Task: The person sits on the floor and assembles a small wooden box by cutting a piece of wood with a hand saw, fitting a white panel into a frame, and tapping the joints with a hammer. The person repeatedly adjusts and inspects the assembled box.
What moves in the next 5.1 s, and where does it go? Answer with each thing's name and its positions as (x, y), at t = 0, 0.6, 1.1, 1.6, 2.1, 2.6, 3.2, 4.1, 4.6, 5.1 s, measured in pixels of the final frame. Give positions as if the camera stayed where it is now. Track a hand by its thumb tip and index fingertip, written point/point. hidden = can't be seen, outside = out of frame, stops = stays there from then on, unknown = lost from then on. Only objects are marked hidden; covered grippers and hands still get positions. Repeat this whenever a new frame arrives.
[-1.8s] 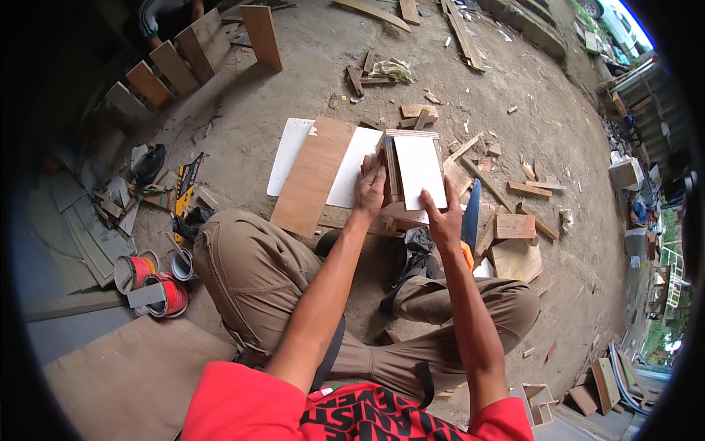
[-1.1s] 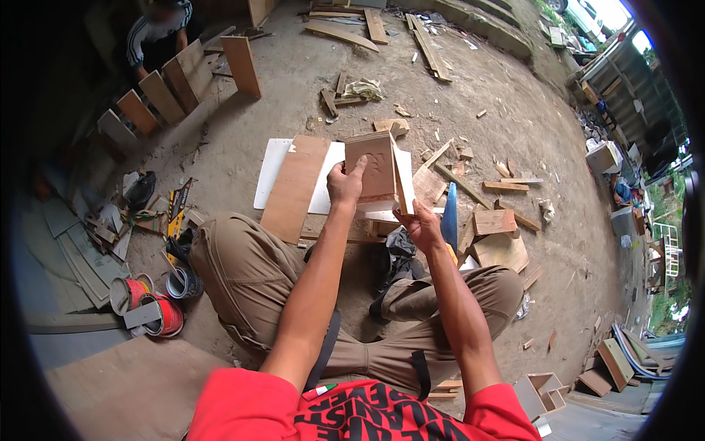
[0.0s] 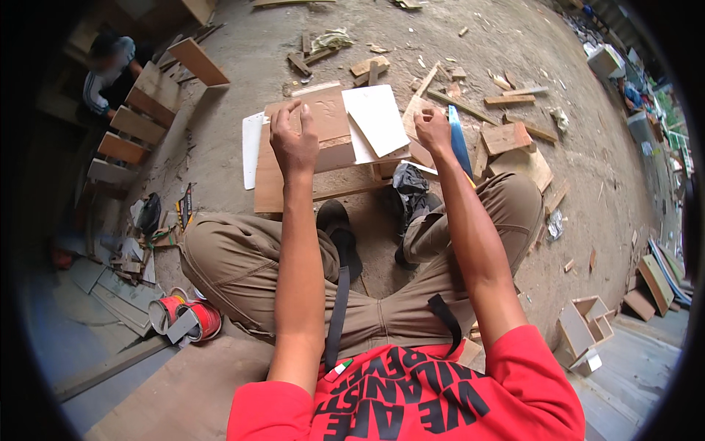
small wooden box frame: (325, 135) (330, 129) (330, 129) (330, 129) (330, 129) (330, 129) (317, 128) (320, 121) (320, 126) (321, 127)
wooden-handled claw hammer: hidden hidden hidden (476, 201) (464, 218) (508, 227) (374, 113) (369, 112) (380, 78) (381, 107)
left hand: (307, 109)/(299, 103) (426, 132)/(425, 129) (524, 130)/(527, 127) (524, 182)/(523, 178) (503, 169)/(504, 161) (362, 92)/(303, 69) (344, 138)/(321, 106) (346, 127)/(326, 108) (322, 96)/(297, 97) (312, 93)/(296, 105)
right hand: (415, 113)/(424, 112) (461, 159)/(465, 164) (642, 201)/(632, 194) (480, 212)/(491, 207) (461, 224)/(468, 228) (495, 246)/(497, 252) (400, 154)/(401, 163) (394, 151)/(401, 161) (400, 128)/(403, 141) (403, 138)/(409, 151)

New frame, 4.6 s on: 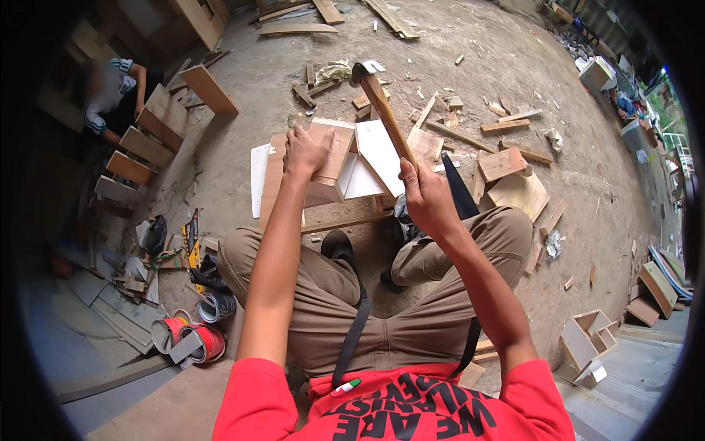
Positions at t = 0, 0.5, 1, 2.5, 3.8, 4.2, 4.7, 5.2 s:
small wooden box frame: (328, 160) (329, 161) (330, 161) (330, 160) (331, 158) (311, 169) (303, 184) (295, 171)
small white panel: (384, 157) (384, 157) (384, 157) (384, 157) (384, 157) (384, 157) (384, 157) (357, 219)
wooden-handled claw hammer: (386, 116) (385, 143) (383, 144) (399, 123) (407, 129) (397, 128) (381, 129) (372, 106)
left hand: (330, 131)/(306, 131) (320, 128)/(305, 138) (319, 128)/(304, 139) (315, 128)/(309, 144) (315, 125)/(306, 144) (265, 144)/(282, 165) (263, 172)/(281, 185) (257, 173)/(278, 177)
right hand: (404, 162)/(406, 174) (407, 171)/(412, 183) (406, 181)/(414, 189) (417, 174)/(417, 191) (420, 165)/(425, 184) (401, 149)/(413, 151) (369, 181)/(401, 155) (348, 225)/(371, 194)

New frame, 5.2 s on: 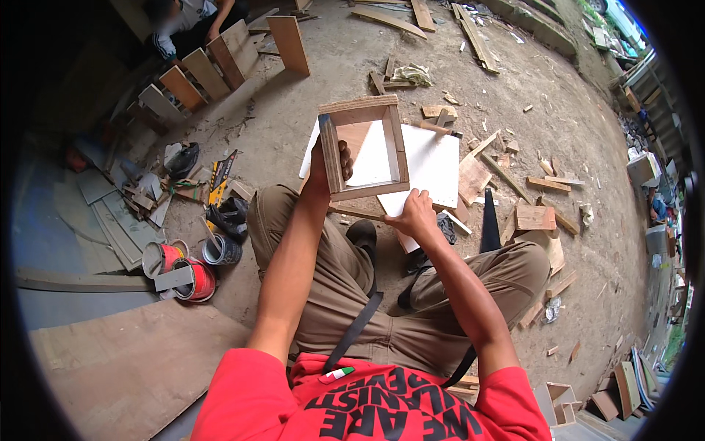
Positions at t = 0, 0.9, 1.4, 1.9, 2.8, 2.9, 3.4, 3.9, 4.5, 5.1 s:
small wooden box frame: (363, 148) (364, 156) (374, 166) (381, 165) (370, 138) (371, 140) (378, 143) (358, 148) (360, 133) (367, 131)
small white panel: (401, 215) (444, 163) (425, 171) (428, 162) (438, 146) (443, 147) (459, 145) (446, 154) (418, 136) (372, 125)
left hand: (323, 135)/(342, 147) (329, 147)/(355, 147) (348, 135)/(346, 146) (364, 146)/(377, 150) (327, 141)/(366, 132) (331, 143)/(369, 139) (337, 154)/(373, 142) (353, 140)/(379, 130) (325, 134)/(364, 117) (321, 137)/(351, 132)
right hand: (386, 218)/(417, 198) (458, 140)/(428, 144) (435, 148)/(415, 147) (429, 138)/(410, 142) (382, 164)/(417, 129) (382, 163)/(420, 128) (382, 160)/(426, 124) (405, 148)/(435, 115) (375, 181)/(418, 122) (393, 165)/(401, 137)

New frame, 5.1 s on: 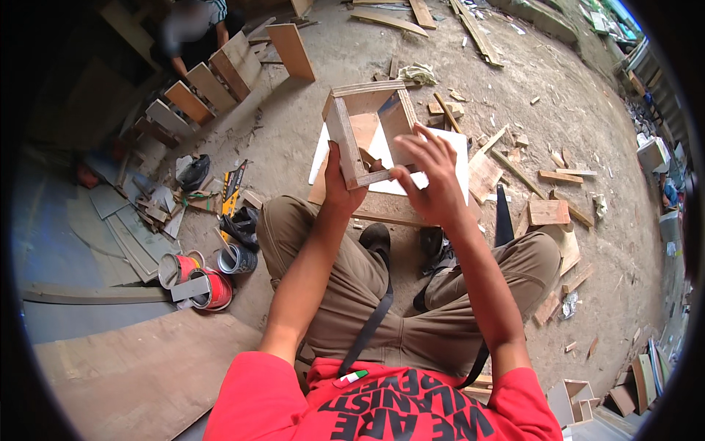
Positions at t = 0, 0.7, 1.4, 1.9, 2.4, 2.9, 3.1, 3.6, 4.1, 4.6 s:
small wooden box frame: (370, 135) (385, 148) (356, 127) (352, 130) (363, 137) (362, 146) (349, 147) (360, 136) (365, 136) (371, 139)
small white panel: (369, 130) (382, 143) (415, 125) (375, 147) (375, 154) (371, 155) (355, 159) (378, 145) (386, 142) (394, 137)
left hand: (325, 144)/(354, 137) (336, 148)/(361, 151) (309, 140)/(328, 146) (311, 138)/(340, 123) (321, 144)/(353, 127) (316, 148)/(355, 127) (310, 155)/(352, 130) (320, 144)/(349, 127) (330, 143)/(354, 130) (345, 144)/(364, 133)
right hand: (397, 168)/(403, 140) (378, 190)/(379, 183) (443, 168)/(438, 134) (404, 194)/(396, 145) (361, 216)/(391, 148) (355, 224)/(380, 151) (341, 238)/(368, 159) (371, 210)/(406, 139) (379, 203)/(408, 140) (396, 188)/(407, 148)

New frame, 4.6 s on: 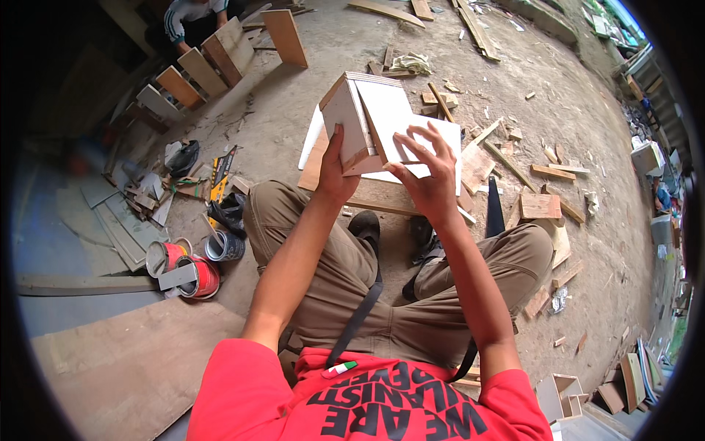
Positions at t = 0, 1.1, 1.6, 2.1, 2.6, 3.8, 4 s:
small wooden box frame: (363, 123) (405, 122) (417, 135) (407, 175) (402, 174) (407, 167) (407, 167)
small white panel: (388, 121) (407, 121) (415, 135) (408, 171) (409, 172) (414, 163) (414, 163)
left hand: (336, 128)/(357, 118) (465, 142)/(438, 146) (483, 165)/(449, 172) (451, 184)/(434, 185) (361, 137)/(381, 147) (367, 137)/(385, 139) (368, 137)/(385, 138)
right hand: (388, 173)/(401, 133) (447, 159)/(458, 143) (470, 158)/(454, 146) (452, 169)/(441, 170) (450, 166)/(440, 170) (455, 153)/(447, 156) (455, 152)/(448, 156)

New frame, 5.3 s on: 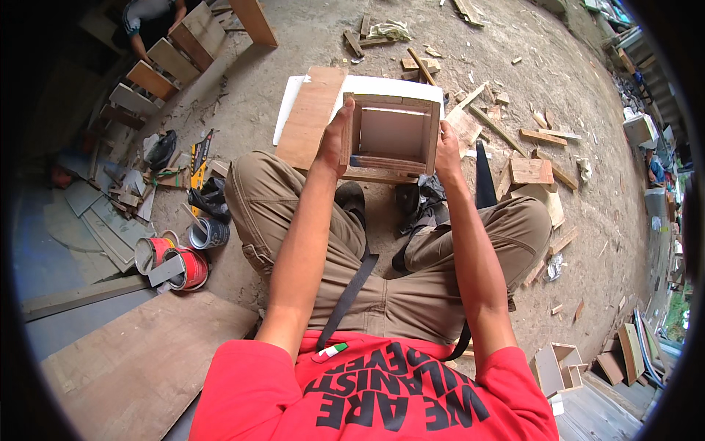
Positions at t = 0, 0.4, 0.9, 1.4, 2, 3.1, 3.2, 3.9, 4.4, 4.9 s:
left hand: (347, 104)/(361, 102) (353, 105)/(367, 104) (345, 102)/(363, 101) (350, 102)/(366, 101) (349, 102)/(367, 103) (345, 103)/(365, 101) (341, 106)/(360, 101) (332, 107)/(364, 116) (343, 110)/(366, 113) (339, 112)/(365, 113)
right hand: (435, 121)/(425, 123) (436, 122)/(426, 124) (437, 120)/(426, 121) (439, 118)/(427, 120) (440, 119)/(428, 122) (445, 113)/(430, 111) (443, 114)/(431, 108) (439, 117)/(421, 127) (442, 116)/(429, 121) (429, 118)/(435, 114)

